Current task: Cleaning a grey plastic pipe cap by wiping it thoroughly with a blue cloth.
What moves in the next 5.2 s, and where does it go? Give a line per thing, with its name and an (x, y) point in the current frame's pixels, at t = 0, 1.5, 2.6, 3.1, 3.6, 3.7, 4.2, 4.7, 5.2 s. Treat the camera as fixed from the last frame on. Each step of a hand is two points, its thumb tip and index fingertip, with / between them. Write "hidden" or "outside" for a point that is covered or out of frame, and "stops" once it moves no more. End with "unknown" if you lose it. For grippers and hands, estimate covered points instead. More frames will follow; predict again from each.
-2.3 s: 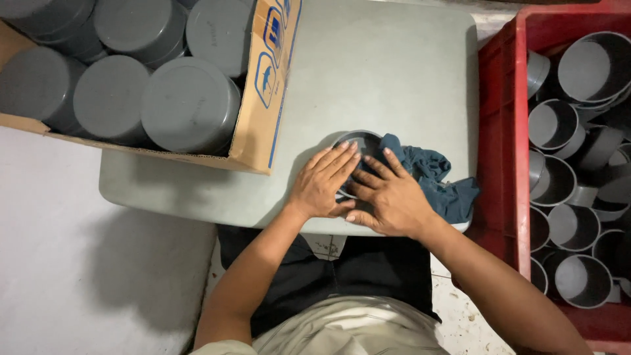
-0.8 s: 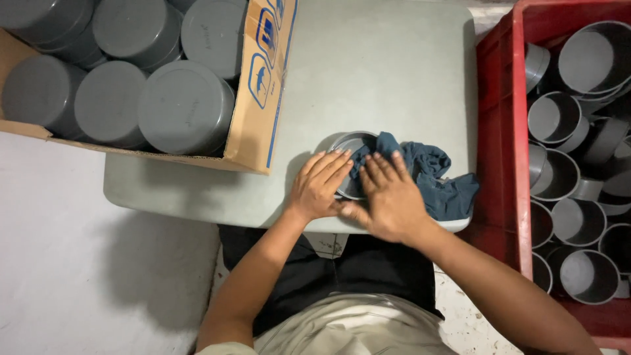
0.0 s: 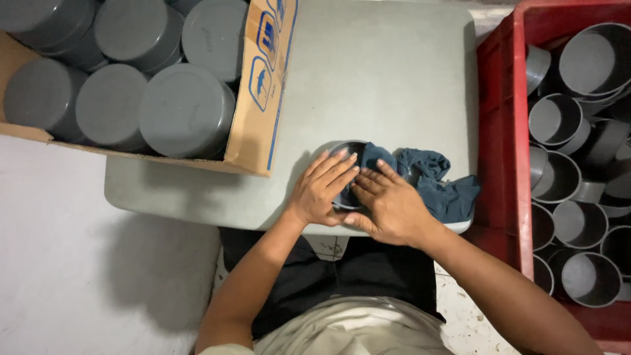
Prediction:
left hand: (361, 221)/(359, 168) (361, 212)/(359, 169) (362, 214)/(355, 163) (357, 221)/(361, 158) (358, 207)/(355, 160) (358, 200)/(357, 158) (356, 201)/(349, 153) (360, 209)/(357, 166) (363, 209)/(358, 169)
right hand: (343, 222)/(353, 187) (346, 213)/(361, 174) (342, 215)/(374, 171) (339, 227)/(344, 190) (344, 216)/(352, 186) (351, 212)/(350, 191) (340, 220)/(357, 178) (343, 220)/(355, 177) (347, 211)/(362, 170)

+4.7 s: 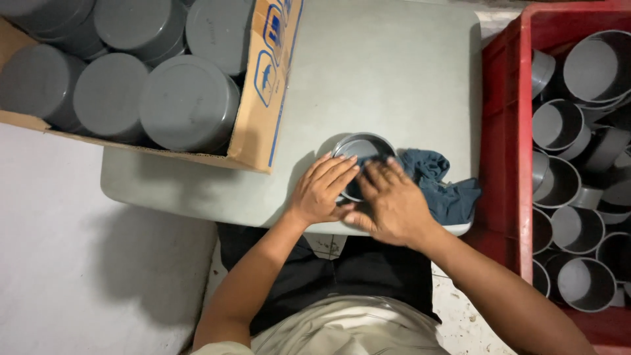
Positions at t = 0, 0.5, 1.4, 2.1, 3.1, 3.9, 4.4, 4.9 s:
left hand: (361, 209)/(359, 167) (364, 209)/(360, 169) (361, 225)/(360, 172) (361, 213)/(360, 171) (364, 209)/(363, 170) (358, 201)/(362, 171) (360, 196)/(359, 173) (363, 205)/(360, 172)
right hand: (343, 220)/(357, 177) (348, 212)/(364, 171) (342, 222)/(357, 178) (346, 215)/(362, 173) (352, 209)/(363, 168) (358, 202)/(353, 181) (365, 198)/(361, 167) (360, 219)/(361, 172)

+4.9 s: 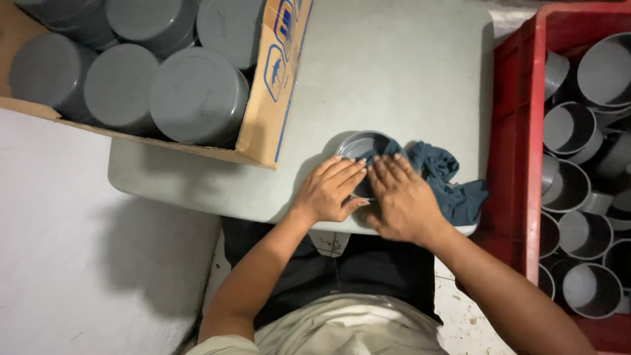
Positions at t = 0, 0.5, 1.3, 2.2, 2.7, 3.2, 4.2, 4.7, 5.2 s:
grey plastic pipe cap: (366, 165) (364, 171) (363, 174) (368, 180) (372, 181) (368, 176) (368, 175) (372, 170) (375, 166)
left hand: (369, 202)/(367, 169) (363, 204)/(363, 168) (362, 211)/(367, 168) (367, 219)/(365, 168) (369, 225)/(365, 167) (370, 215)/(364, 161) (362, 218)/(362, 155) (372, 214)/(357, 147) (367, 205)/(369, 162)
right hand: (366, 217)/(368, 169) (369, 201)/(367, 174) (361, 213)/(361, 178) (346, 226)/(362, 179) (347, 229)/(355, 182) (346, 227)/(357, 176) (341, 215)/(364, 169) (344, 219)/(370, 167) (355, 217)/(374, 170)

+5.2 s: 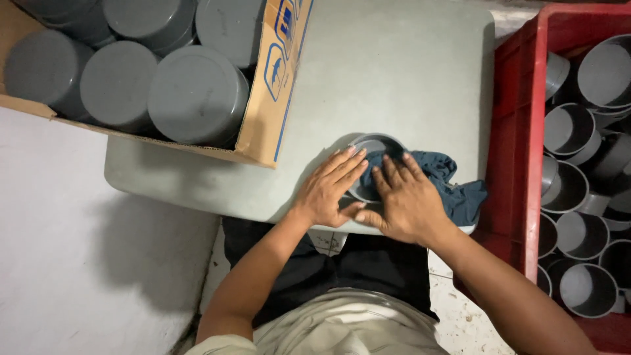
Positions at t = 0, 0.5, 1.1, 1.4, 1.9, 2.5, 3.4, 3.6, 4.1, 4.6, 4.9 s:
grey plastic pipe cap: (376, 168) (367, 175) (370, 163) (365, 171) (371, 166) (363, 175) (369, 164) (367, 166) (362, 171) (362, 170) (362, 164)
left hand: (367, 207)/(369, 163) (368, 225)/(363, 166) (366, 211)/(365, 179) (365, 208)/(364, 170) (366, 203)/(364, 171) (366, 221)/(364, 166) (365, 199)/(368, 170) (368, 212)/(366, 171) (367, 214)/(364, 166) (365, 212)/(363, 164) (368, 204)/(366, 172)
right hand: (354, 218)/(374, 171) (351, 226)/(362, 184) (360, 214)/(368, 175) (352, 228)/(355, 190) (351, 220)/(360, 184) (348, 228)/(356, 189) (344, 225)/(361, 181) (351, 223)/(361, 183) (352, 225)/(356, 191) (350, 224)/(353, 190) (352, 215)/(367, 170)

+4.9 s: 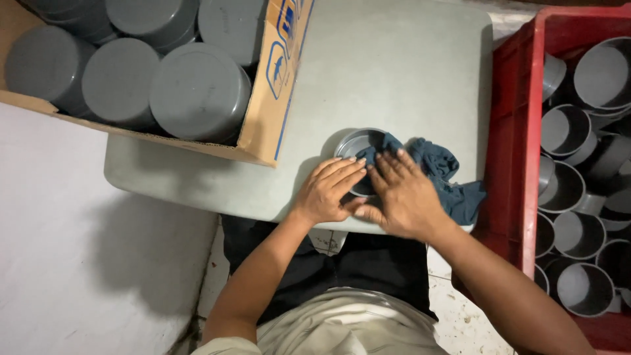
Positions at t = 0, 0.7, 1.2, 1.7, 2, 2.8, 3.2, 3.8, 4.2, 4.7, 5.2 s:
grey plastic pipe cap: (364, 163) (369, 165) (365, 160) (369, 164) (362, 157) (362, 176) (367, 173) (360, 167) stops
left hand: (369, 203)/(367, 170) (365, 201)/(368, 163) (365, 200)/(366, 174) (373, 205)/(365, 165) (365, 193)/(355, 154) (366, 207)/(345, 169) (369, 211)/(360, 164) (365, 205)/(346, 151) (371, 206)/(358, 156) (365, 207)/(360, 160) (369, 205)/(357, 169)
right hand: (353, 213)/(368, 169) (351, 224)/(358, 181) (350, 220)/(361, 178) (361, 215)/(361, 184) (388, 187)/(384, 168) (376, 196)/(387, 152) (382, 174)/(382, 138) (399, 218)/(393, 158) (393, 179)/(384, 157) (359, 194)/(370, 150) (367, 185)/(362, 157)

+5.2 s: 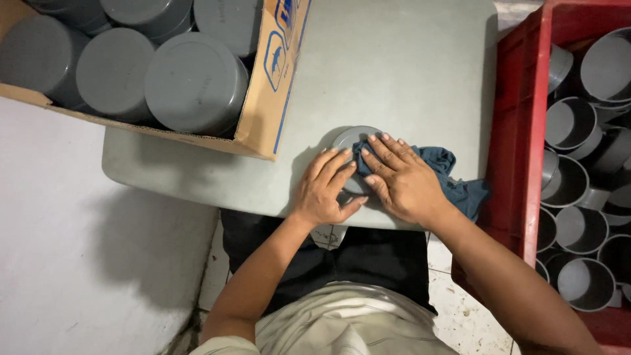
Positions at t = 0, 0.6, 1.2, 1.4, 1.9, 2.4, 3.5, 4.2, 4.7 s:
left hand: (369, 200)/(357, 163) (367, 195)/(354, 167) (365, 195)/(352, 173) (363, 199)/(356, 177) (366, 202)/(352, 167) (368, 204)/(358, 163) (367, 196)/(357, 159) (361, 196)/(356, 153) (360, 190)/(353, 155)
right hand: (367, 180)/(362, 151) (370, 178)/(362, 154) (364, 194)/(352, 170) (382, 166)/(375, 144) (382, 164)/(376, 146) (381, 167)/(375, 150) (381, 169)/(375, 151) (364, 199)/(353, 186) (362, 195)/(352, 179)

